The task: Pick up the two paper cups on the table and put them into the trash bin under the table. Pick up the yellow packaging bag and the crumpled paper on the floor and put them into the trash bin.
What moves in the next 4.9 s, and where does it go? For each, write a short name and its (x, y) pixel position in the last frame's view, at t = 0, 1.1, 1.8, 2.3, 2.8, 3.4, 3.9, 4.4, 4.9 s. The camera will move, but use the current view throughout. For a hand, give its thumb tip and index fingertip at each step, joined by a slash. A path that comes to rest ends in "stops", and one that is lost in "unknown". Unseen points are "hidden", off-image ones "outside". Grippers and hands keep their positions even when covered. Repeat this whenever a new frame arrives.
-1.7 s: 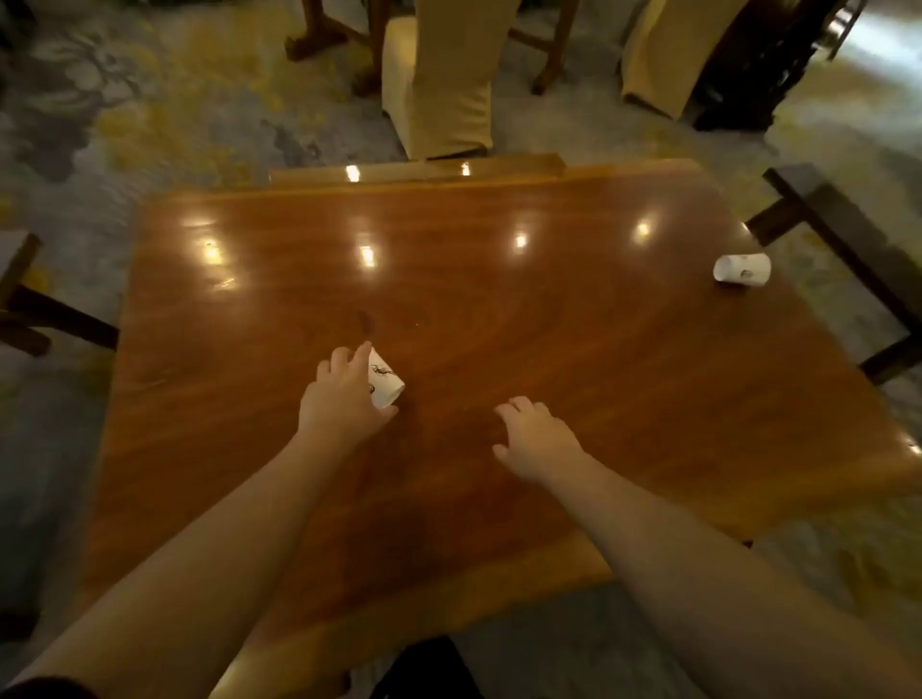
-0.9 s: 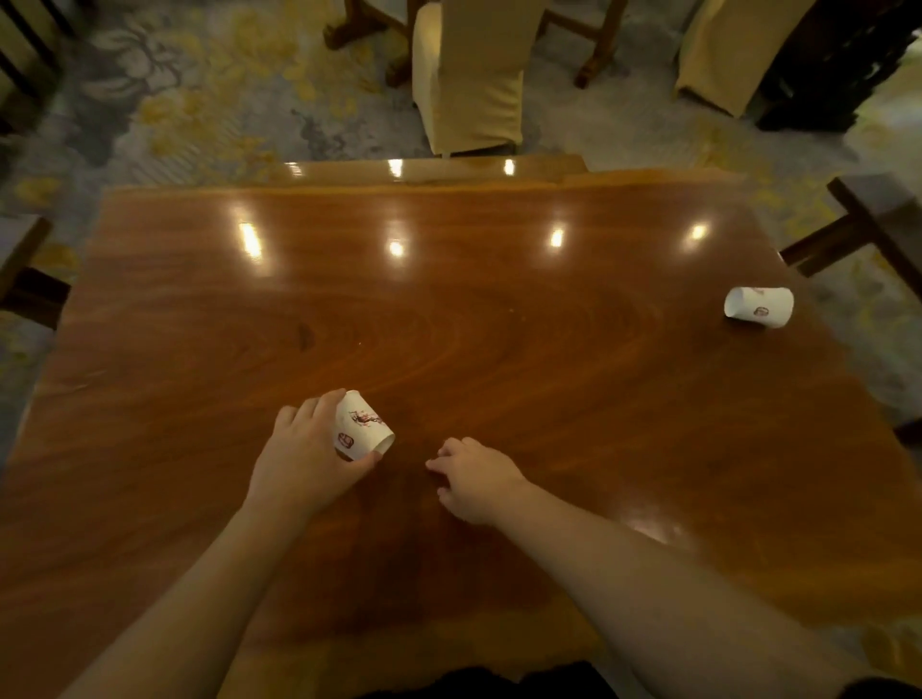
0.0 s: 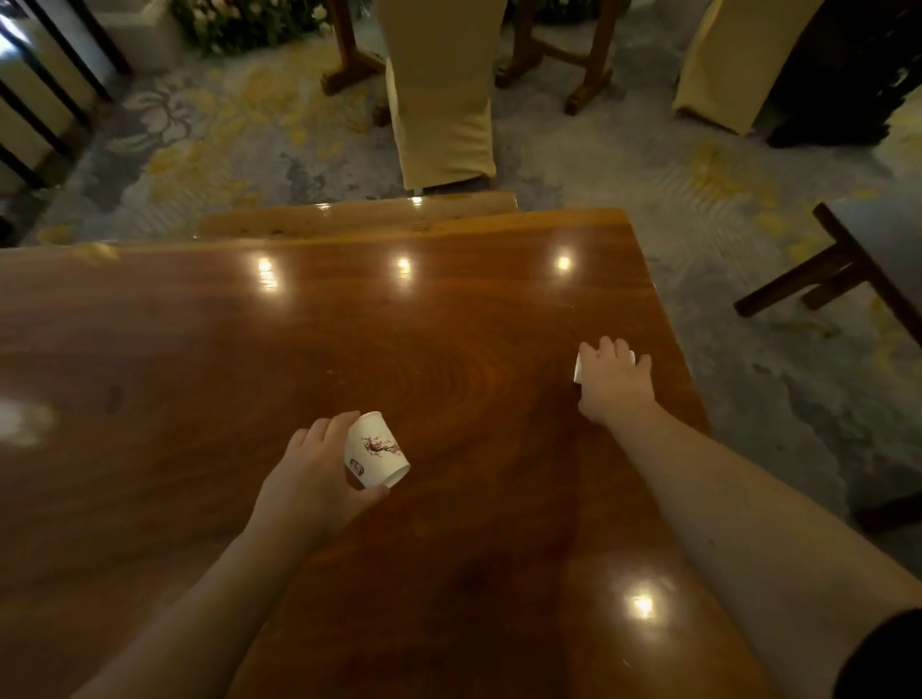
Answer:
white paper cup with red print: (373, 450) outside outside outside outside outside hidden hidden hidden
white paper cup with red print: (601, 366) outside outside outside outside outside hidden hidden hidden
left hand: (390, 487)/(354, 406) outside outside outside outside outside/(585, 675) outside outside unknown
right hand: (588, 402)/(586, 349) outside/(421, 695) outside outside outside outside/(659, 694) outside outside outside

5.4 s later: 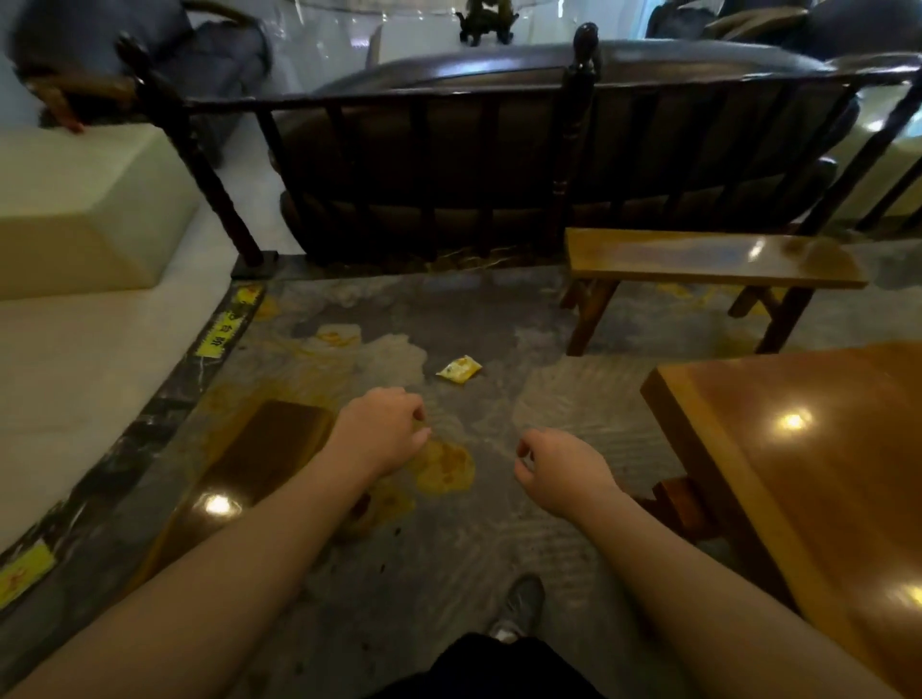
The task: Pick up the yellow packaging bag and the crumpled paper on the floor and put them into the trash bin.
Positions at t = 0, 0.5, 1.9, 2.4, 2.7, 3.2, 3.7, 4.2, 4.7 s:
yellow packaging bag: (460, 370) (460, 370) (467, 362) (478, 339) (509, 288) (638, 171) (780, 144) (889, 168) outside
left hand: (433, 427)/(423, 415) (459, 308)/(450, 306) (458, 375)/(460, 368) (469, 347)/(467, 347) (499, 300)/(499, 298) (621, 185)/(621, 183) (756, 155)/(760, 154) (861, 174)/(863, 174) outside
right hand: (513, 457)/(520, 457) (522, 318)/(527, 320) (508, 398)/(509, 383) (512, 386)/(514, 384) (542, 329)/(543, 333) (674, 214)/(676, 220) (820, 199)/(827, 207) (903, 219)/(907, 228) outside

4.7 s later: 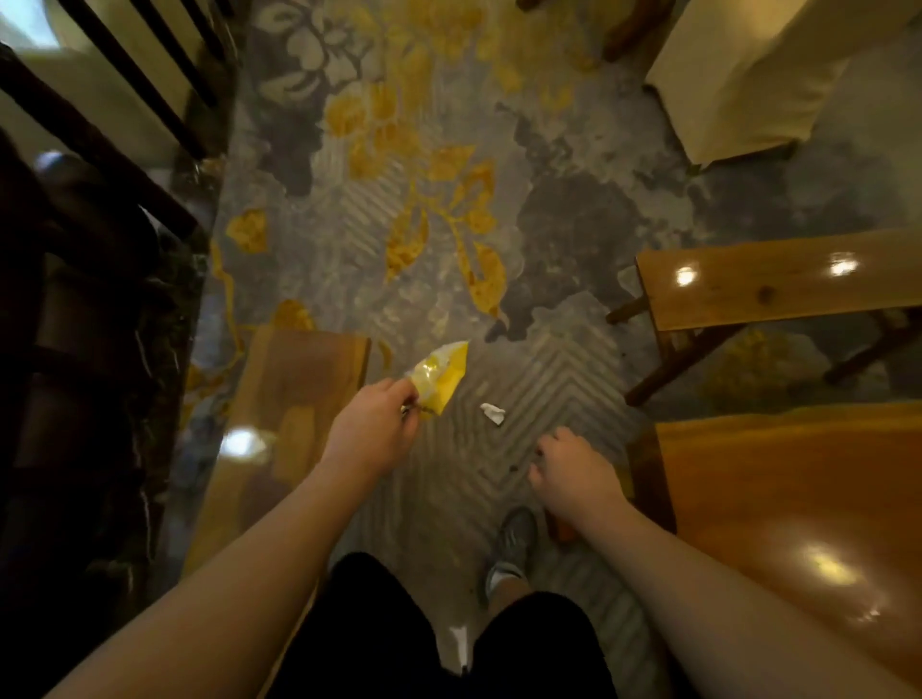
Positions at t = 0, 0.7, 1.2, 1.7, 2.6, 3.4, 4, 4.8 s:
yellow packaging bag: (438, 378) (449, 383) (448, 389) (453, 351) (859, 396) hidden hidden hidden
crumpled white paper: (493, 414) (493, 414) (485, 417) (496, 380) outside hidden hidden hidden
left hand: (414, 412)/(411, 407) (441, 398)/(438, 399) (441, 403)/(439, 402) (444, 365)/(439, 364) (753, 416)/(770, 404) unknown
right hand: (530, 459)/(539, 455) (492, 414)/(499, 409) (487, 415)/(493, 412) (496, 381)/(503, 381) (919, 661)/outside unknown

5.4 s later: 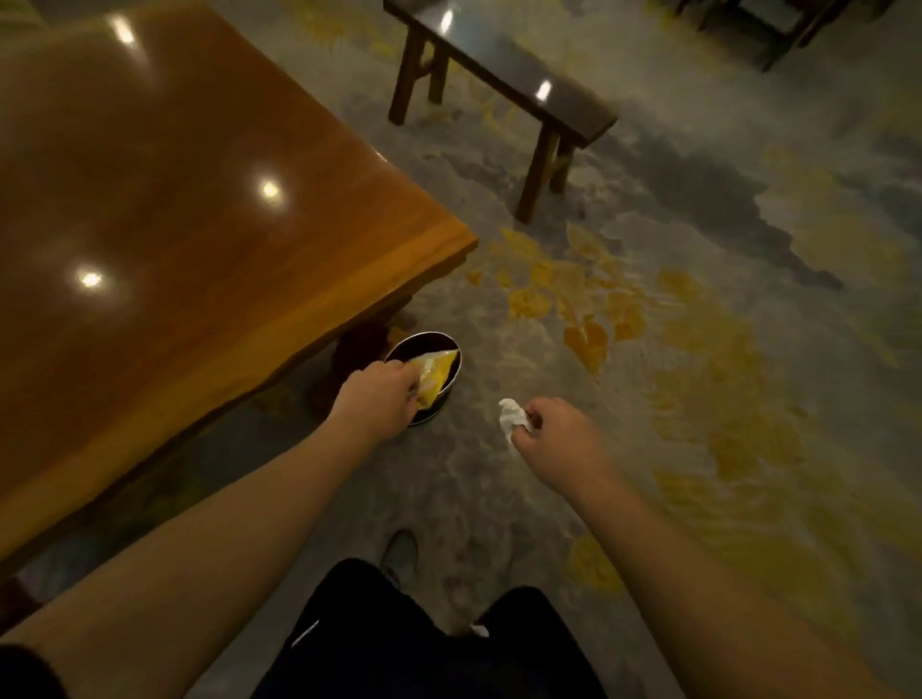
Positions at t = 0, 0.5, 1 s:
yellow packaging bag: (434, 375) (436, 346) (420, 361)
crumpled white paper: (513, 418) (494, 347) (449, 355)
left hand: (415, 394)/(413, 388) (428, 358)/(422, 353) (420, 368)/(408, 365)
right hand: (513, 421)/(529, 433) (494, 348)/(499, 354) (447, 349)/(454, 352)

